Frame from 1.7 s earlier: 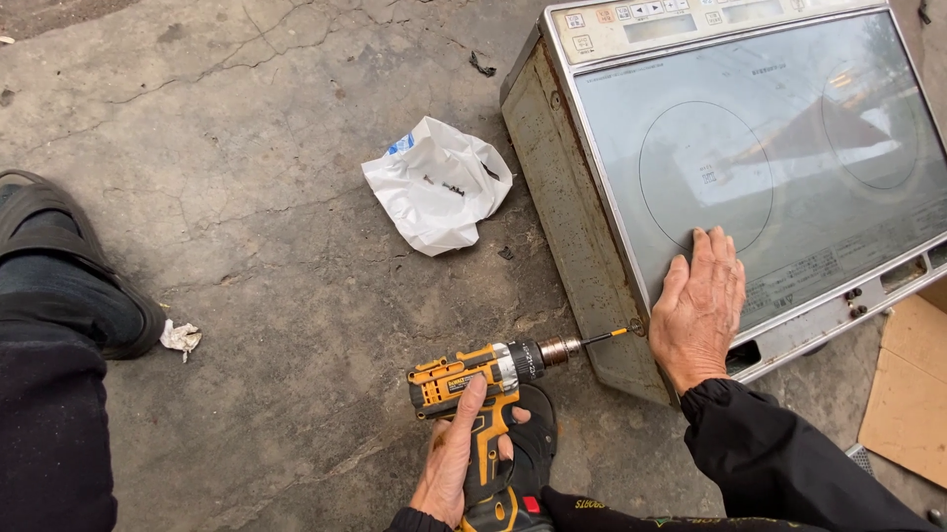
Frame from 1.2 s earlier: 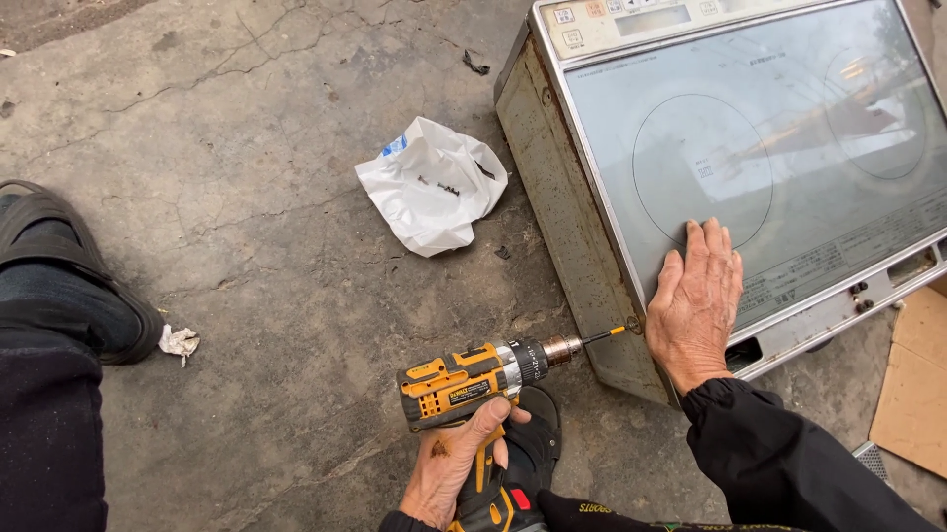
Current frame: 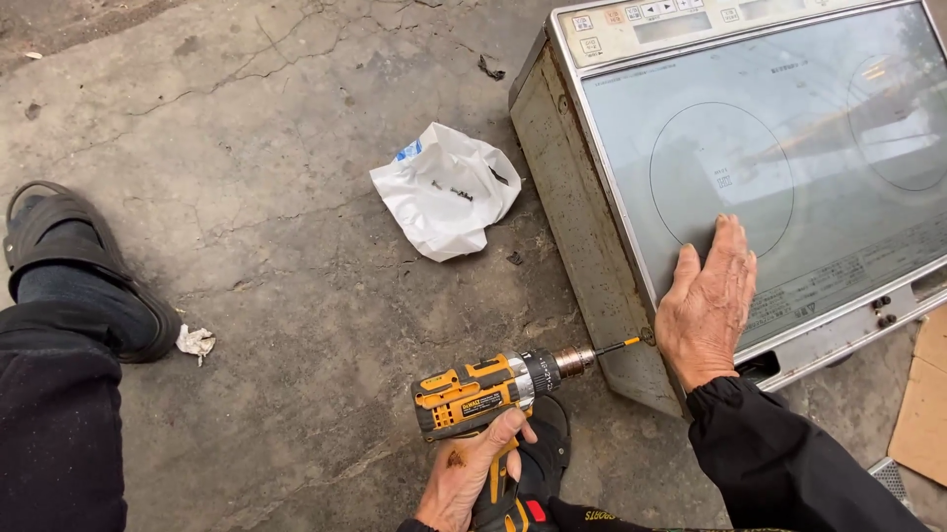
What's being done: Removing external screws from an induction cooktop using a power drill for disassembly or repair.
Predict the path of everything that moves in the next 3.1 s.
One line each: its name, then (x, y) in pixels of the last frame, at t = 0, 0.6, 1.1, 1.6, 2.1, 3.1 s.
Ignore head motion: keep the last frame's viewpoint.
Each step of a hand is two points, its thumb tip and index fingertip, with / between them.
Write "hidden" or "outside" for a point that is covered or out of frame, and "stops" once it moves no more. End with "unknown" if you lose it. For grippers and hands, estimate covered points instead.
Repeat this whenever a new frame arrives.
left hand: (520, 408)/(526, 400) (520, 407)/(527, 407) (521, 406)/(530, 409) (523, 409)/(531, 402) (526, 408)/(528, 424) (526, 405)/(528, 424)

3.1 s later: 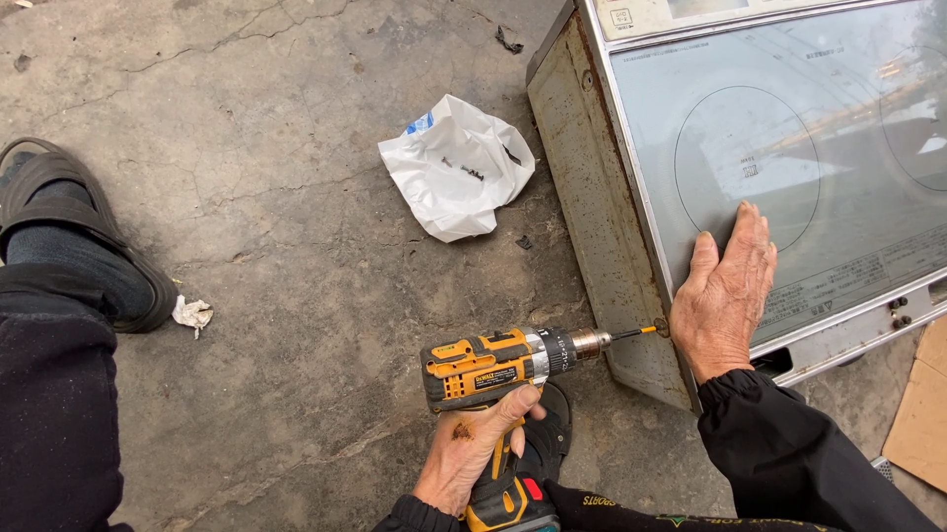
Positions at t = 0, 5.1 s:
right hand: (708, 241)/(747, 207) (571, 309)/(558, 285)

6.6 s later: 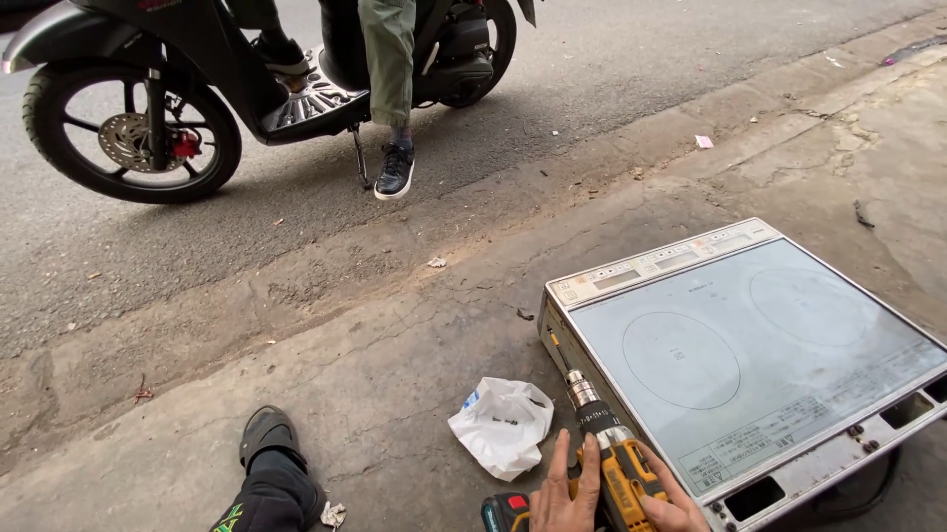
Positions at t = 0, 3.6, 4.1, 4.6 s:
yellow and black cordless drill: (624, 476) hidden outside outside
left hand: (595, 477)/(592, 436) (863, 364)/(858, 357) (840, 420)/(827, 412) (744, 509)/(733, 410)

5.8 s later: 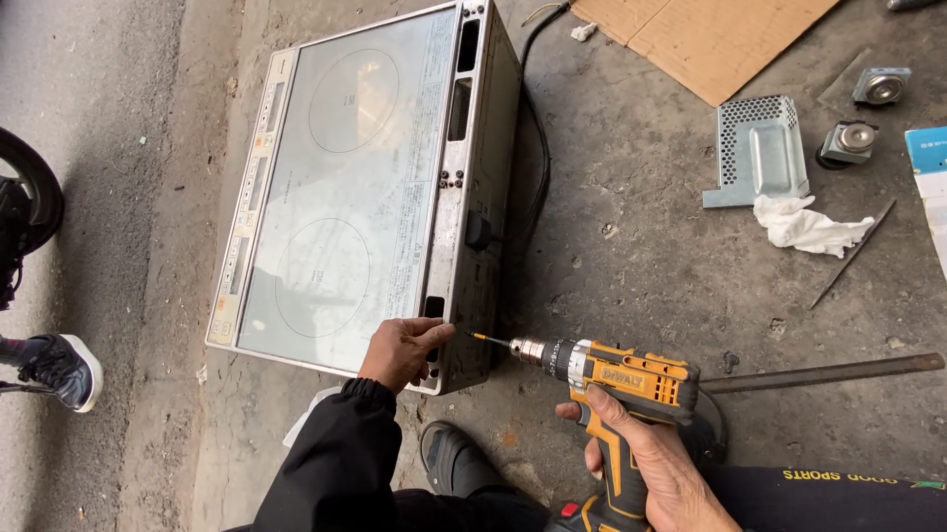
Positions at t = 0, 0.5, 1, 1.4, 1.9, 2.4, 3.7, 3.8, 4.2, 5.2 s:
yellow and black cordless drill: (623, 387) (617, 418) stops
left hand: (449, 329)/(447, 325) (449, 345)/(440, 360) (451, 343)/(441, 356) (452, 345)/(430, 362) (452, 345)/(433, 364) (455, 346)/(432, 362) (458, 345)/(448, 358) (459, 345)/(442, 362) (459, 347)/(438, 362) (458, 346)/(450, 354)
right hand: (589, 389)/(577, 386) (585, 420)/(573, 409) (586, 427)/(575, 417) (588, 425)/(576, 413) (590, 425)/(576, 419) (587, 433)/(581, 422) (586, 448)/(578, 434) (586, 448)/(578, 434) (578, 450)/(568, 447) (580, 449)/(567, 449)

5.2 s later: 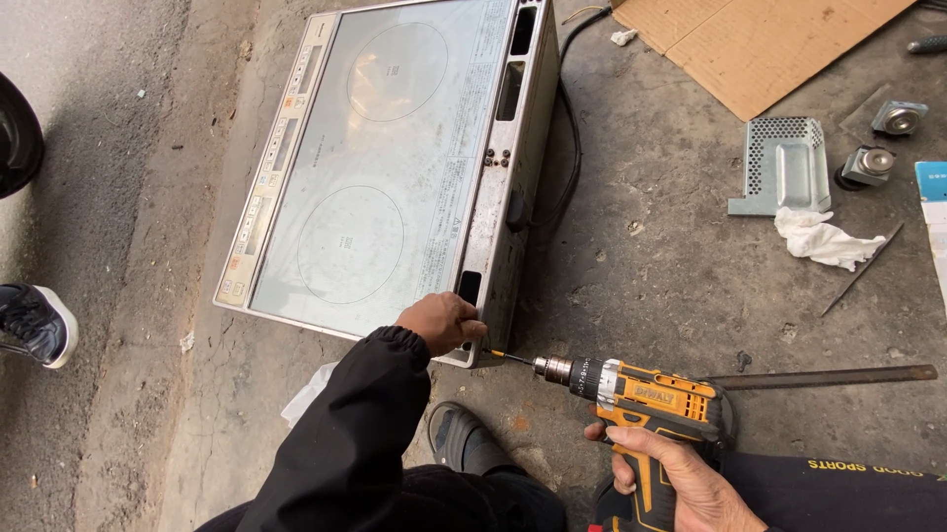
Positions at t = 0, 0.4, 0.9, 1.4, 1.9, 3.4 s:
yellow and black cordless drill: (648, 405) (646, 408) (646, 407) (643, 404) (642, 402) (664, 391)
left hand: (485, 327)/(473, 336) (478, 330)/(463, 339) (478, 330)/(461, 340) (480, 330)/(458, 340) (481, 329)/(460, 340) (488, 318)/(483, 310)
right hand: (612, 432)/(596, 433) (611, 434)/(601, 445) (607, 431)/(600, 446) (607, 427)/(602, 444) (608, 426)/(595, 435) (632, 420)/(618, 400)

